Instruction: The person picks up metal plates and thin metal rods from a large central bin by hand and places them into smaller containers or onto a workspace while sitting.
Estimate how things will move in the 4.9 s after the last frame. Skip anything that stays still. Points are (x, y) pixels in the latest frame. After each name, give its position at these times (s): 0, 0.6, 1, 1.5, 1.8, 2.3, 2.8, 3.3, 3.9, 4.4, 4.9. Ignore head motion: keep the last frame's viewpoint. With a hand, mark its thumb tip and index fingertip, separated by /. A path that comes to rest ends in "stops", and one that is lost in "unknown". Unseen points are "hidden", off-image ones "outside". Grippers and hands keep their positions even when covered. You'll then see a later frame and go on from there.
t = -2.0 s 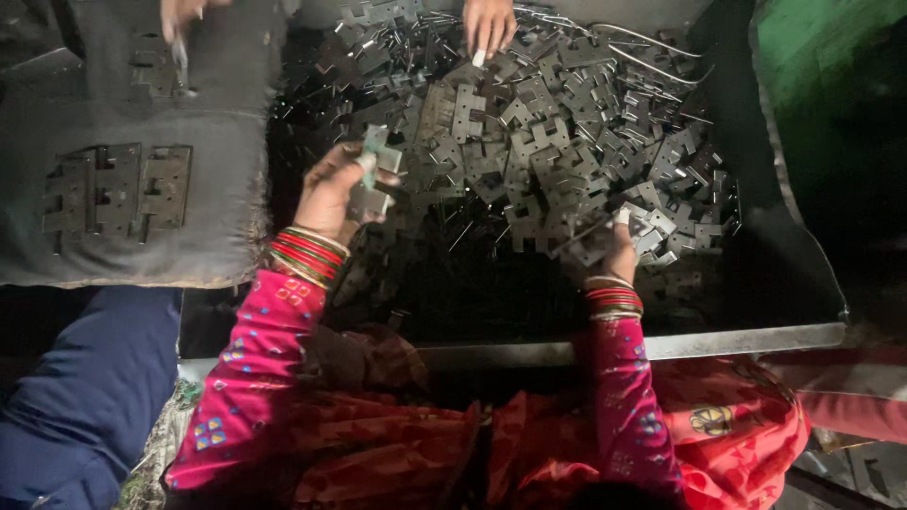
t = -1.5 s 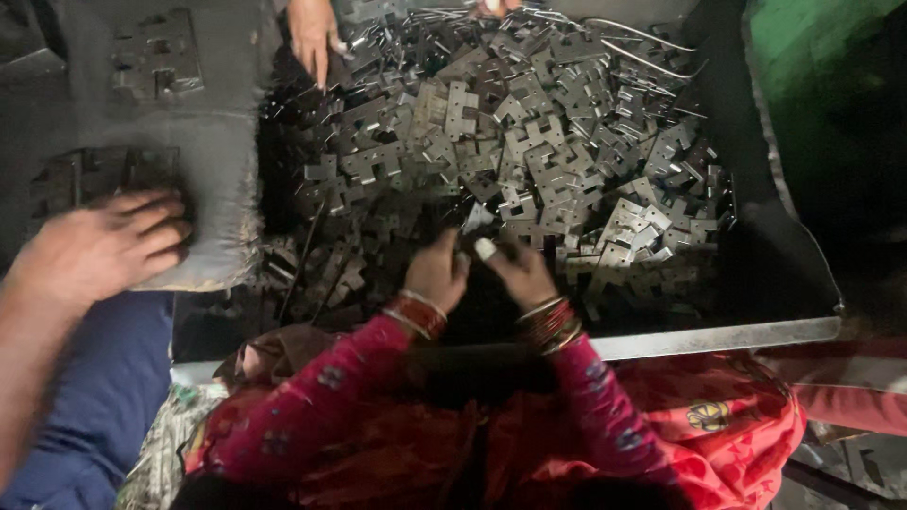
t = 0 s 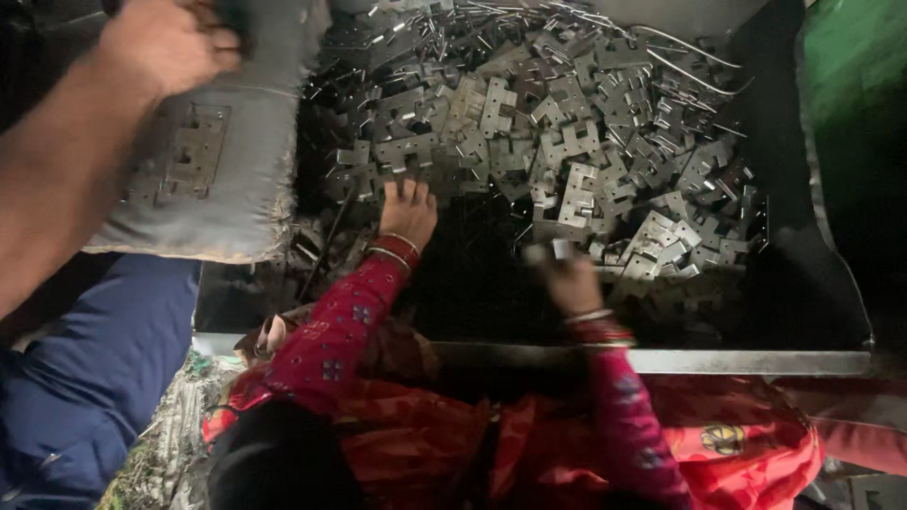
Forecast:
notched metal hinge plate: (554, 254) (538, 266) (607, 248) (504, 238) (419, 216) (177, 154) stops
notched metal hinge plate: hidden (470, 215) (444, 202) (480, 217) (239, 114) (197, 154) stops
notched metal hinge plate: hidden hidden hidden hidden hidden hidden (408, 206) (445, 223) (494, 242) (232, 120) (212, 160)
notched metal hinge plate: hidden hidden hidden hidden hidden (560, 234) (549, 268) (495, 256) (513, 254) (374, 213) (190, 159)
notched metal hinge plate: (580, 194) (580, 194) (580, 194) (580, 194) (580, 194) (580, 194) (580, 194) (580, 194) (580, 194) (576, 197) (578, 215)
thin metal rod: hidden hidden (597, 246) (519, 233) hidden hidden hidden hidden hidden hidden hidden
left hand: (428, 208)/(424, 199) (483, 231)/(479, 213) (451, 174)/(447, 165) (470, 232)/(466, 217) (255, 139)/(255, 150) (420, 214)/(415, 216) (417, 230)/(415, 233) (436, 192)/(430, 187) (503, 259)/(490, 238) (249, 142)/(251, 154) (422, 218)/(421, 221)
right hand: (534, 257)/(535, 248) (523, 276)/(534, 260) (630, 229)/(612, 227) (518, 250)/(518, 248) (543, 261)/(550, 235) (551, 242)/(560, 230) (550, 255)/(545, 247) (488, 270)/(500, 257) (519, 258)/(508, 254) (561, 211)/(595, 200) (577, 216)/(575, 202)

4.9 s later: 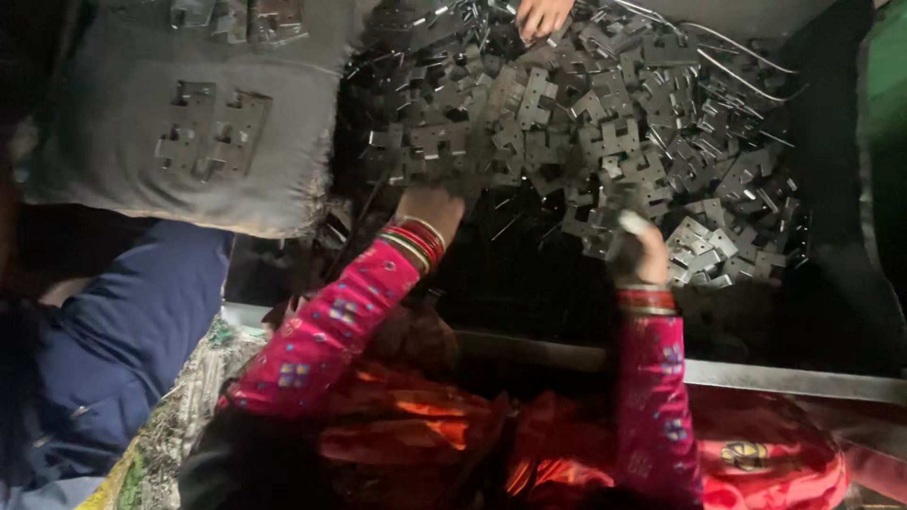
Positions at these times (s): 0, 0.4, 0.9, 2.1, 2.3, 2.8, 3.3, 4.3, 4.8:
notched metal hinge plate: (622, 227) (576, 252) (561, 279) hidden hidden (201, 149) (201, 149) hidden hidden
notched metal hinge plate: hidden (425, 178) (478, 169) (272, 106) (214, 115) (221, 150) (221, 150) hidden hidden
notched metal hinge plate: hidden hidden hidden hidden hidden hidden (414, 143) (462, 203) (538, 277)
notched metal hinge plate: hidden hidden hidden hidden hidden (652, 258) (608, 269) (486, 286) (554, 279)
left hand: (448, 211)/(445, 214) (427, 221)/(424, 220) (459, 163)/(476, 157) (295, 132)/(283, 120) (232, 117)/(211, 94) (451, 206)/(449, 206) (435, 163)/(434, 133) (464, 201)/(466, 187) (544, 291)/(534, 251)
right hand: (610, 223)/(608, 207) (555, 267)/(558, 242) (539, 286)/(543, 269) (564, 245)/(587, 228) (566, 239)/(587, 228) (661, 257)/(674, 235) (594, 262)/(593, 253) (498, 295)/(492, 281) (574, 267)/(543, 260)

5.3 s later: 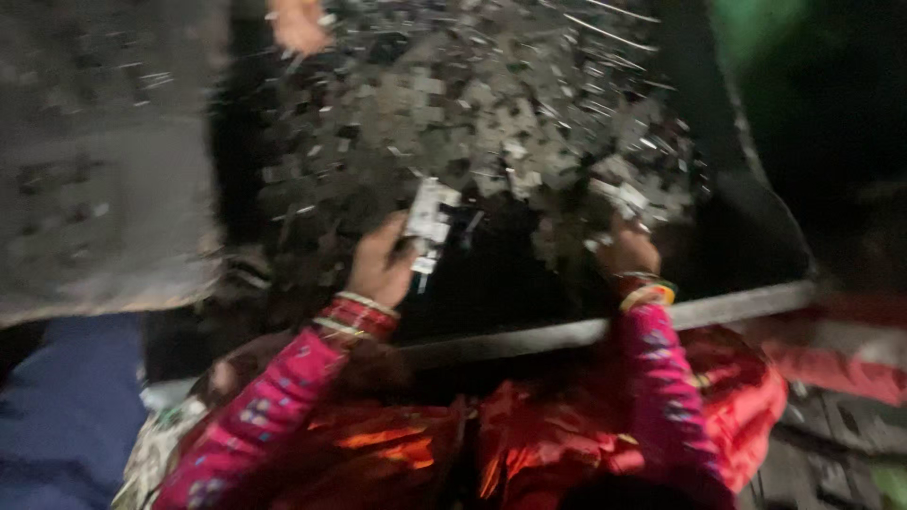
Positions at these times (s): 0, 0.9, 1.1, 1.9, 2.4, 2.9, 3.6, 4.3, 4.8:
notched metal hinge plate: (429, 217) (62, 143) outside (38, 205) (38, 205) (38, 205) hidden hidden hidden
notched metal hinge plate: (438, 231) hidden hidden (13, 207) (13, 207) (13, 207) hidden hidden hidden
notched metal hinge plate: hidden hidden hidden hidden hidden (407, 242) (378, 147) (463, 250) (294, 168)
notched metal hinge plate: hidden (591, 255) (591, 255) (648, 269) (468, 287) (538, 257) (524, 291) (458, 273) (293, 241)
left hand: (415, 247)/(421, 221) (76, 160)/(59, 141) outside (387, 244)/(384, 245) (386, 262)/(374, 249) (421, 247)/(410, 239) (353, 181)/(350, 158) (452, 264)/(450, 244) (315, 208)/(311, 204)
right hand: (599, 245)/(616, 219) (580, 249)/(583, 241) (577, 254)/(580, 242) (704, 257)/(666, 241) (480, 298)/(471, 285) (517, 263)/(519, 250) (517, 266)/(503, 264) (510, 270)/(519, 241) (529, 247)/(552, 240)

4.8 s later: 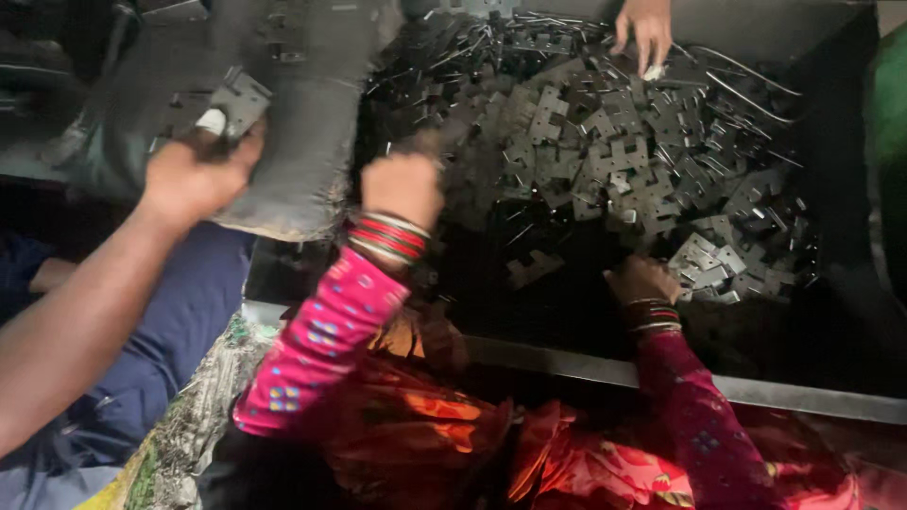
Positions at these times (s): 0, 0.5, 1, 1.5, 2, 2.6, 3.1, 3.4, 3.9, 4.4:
notched metal hinge plate: (421, 146) (265, 141) (265, 141) (265, 141) (265, 141) hidden hidden hidden hidden hidden
notched metal hinge plate: (397, 211) (247, 138) (247, 138) (247, 138) (247, 138) hidden hidden hidden hidden hidden
notched metal hinge plate: (534, 268) (534, 268) (536, 258) (556, 220) (524, 191) (565, 242) (260, 94) (253, 99) hidden hidden
notched metal hinge plate: hidden hidden (688, 290) (559, 289) (709, 271) (570, 256) (252, 98) (238, 100) hidden hidden
notched metal hinge plate: hidden hidden hidden hidden hidden hidden hidden hidden (645, 276) (751, 313)
notched metal hinge plate: hidden hidden hidden hidden hidden hidden hidden hidden (462, 189) (499, 192)
left hand: (426, 186)/(423, 181) (348, 135)/(330, 109) (526, 283)/(525, 260) (531, 232)/(542, 217) (516, 191)/(524, 182) (551, 264)/(554, 239) (264, 115)/(251, 94) (360, 104)/(334, 74) (474, 212)/(468, 206) (508, 207)/(498, 197)
right hand: (604, 276)/(630, 274) (594, 272)/(623, 260) (724, 280)/(685, 259) (553, 295)/(559, 292) (670, 270)/(666, 263) (602, 281)/(604, 275) (680, 264)/(698, 238) (681, 259)/(698, 238) (642, 287)/(641, 270) (814, 294)/(759, 274)

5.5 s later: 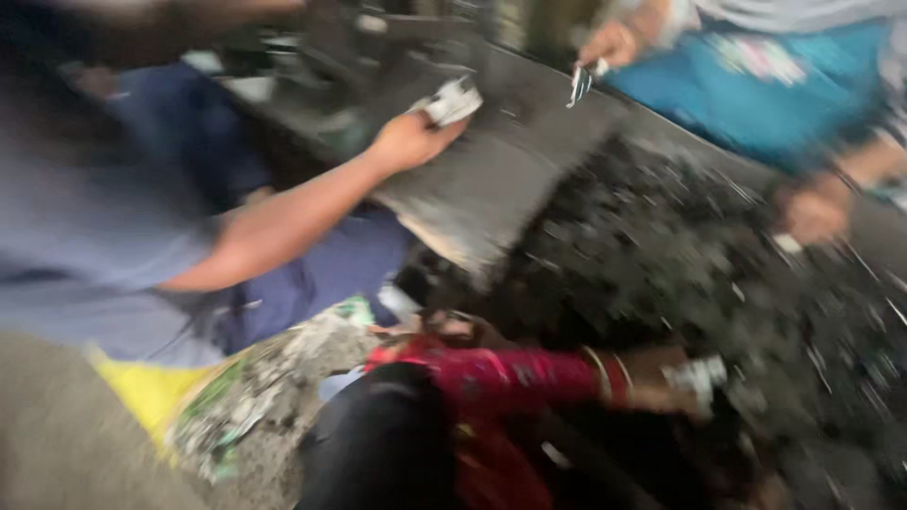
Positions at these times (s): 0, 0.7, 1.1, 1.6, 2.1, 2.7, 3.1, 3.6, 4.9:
notched metal hinge plate: (694, 380) (617, 239) (576, 165) (485, 142) hidden hidden hidden hidden hidden
notched metal hinge plate: (697, 373) (620, 232) (581, 161) (499, 140) hidden hidden hidden hidden hidden
notched metal hinge plate: hidden hidden hidden hidden hidden (620, 197) (671, 218) (690, 359) (490, 145)
notched metal hinge plate: hidden hidden hidden (755, 451) (755, 433) (654, 346) (833, 399) (705, 369) (477, 138)
thin metal rod: hidden hidden hidden hidden hidden hidden (736, 365) (698, 351) hidden
left hand: (691, 381)/(696, 366) (678, 369)/(681, 359) (568, 182)/(566, 177) (547, 174)/(544, 159) (574, 229)/(574, 222) (616, 227)/(617, 209) (654, 216)/(666, 188) (679, 376)/(687, 347) (621, 288)/(626, 279)
right hand: (747, 364)/(734, 372) (613, 301)/(612, 307) (668, 342)/(661, 343) (785, 430)/(770, 418) (761, 445)/(782, 414) (650, 354)/(660, 355) (774, 387)/(774, 382) (714, 379)/(700, 366) (804, 446)/(777, 429)

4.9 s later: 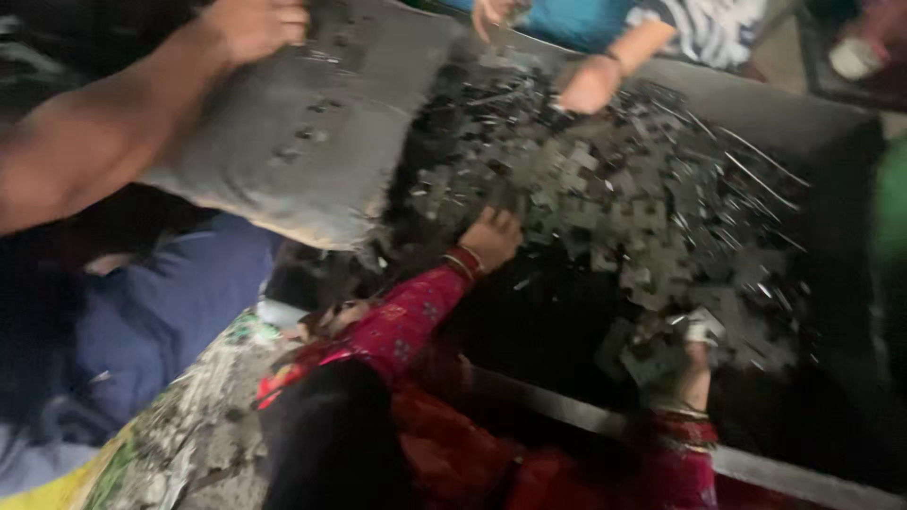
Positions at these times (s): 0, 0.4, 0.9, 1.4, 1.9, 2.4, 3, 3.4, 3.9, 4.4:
notched metal hinge plate: hidden hidden hidden hidden (589, 255) (562, 209) (554, 244) (333, 119) (345, 141) (345, 141)
notched metal hinge plate: (658, 354) (528, 342) (537, 341) (667, 350) (650, 362) (631, 345) (549, 262) (453, 207) (327, 134) (327, 134)
left hand: (510, 242)/(513, 231) (539, 241)/(545, 230) (552, 220)/(559, 194) (559, 271)/(556, 259) (598, 287)/(599, 276) (541, 206)/(550, 201) (539, 260)/(537, 242) (334, 140)/(319, 108) (505, 247)/(504, 244) (508, 255)/(503, 249)
right hand: (686, 335)/(666, 326) (525, 362)/(534, 344) (529, 354)/(535, 335) (678, 328)/(663, 321) (647, 345)/(647, 346) (623, 351)/(629, 342) (582, 346)/(604, 341) (605, 376)/(619, 350) (645, 345)/(658, 329) (708, 325)/(685, 319)

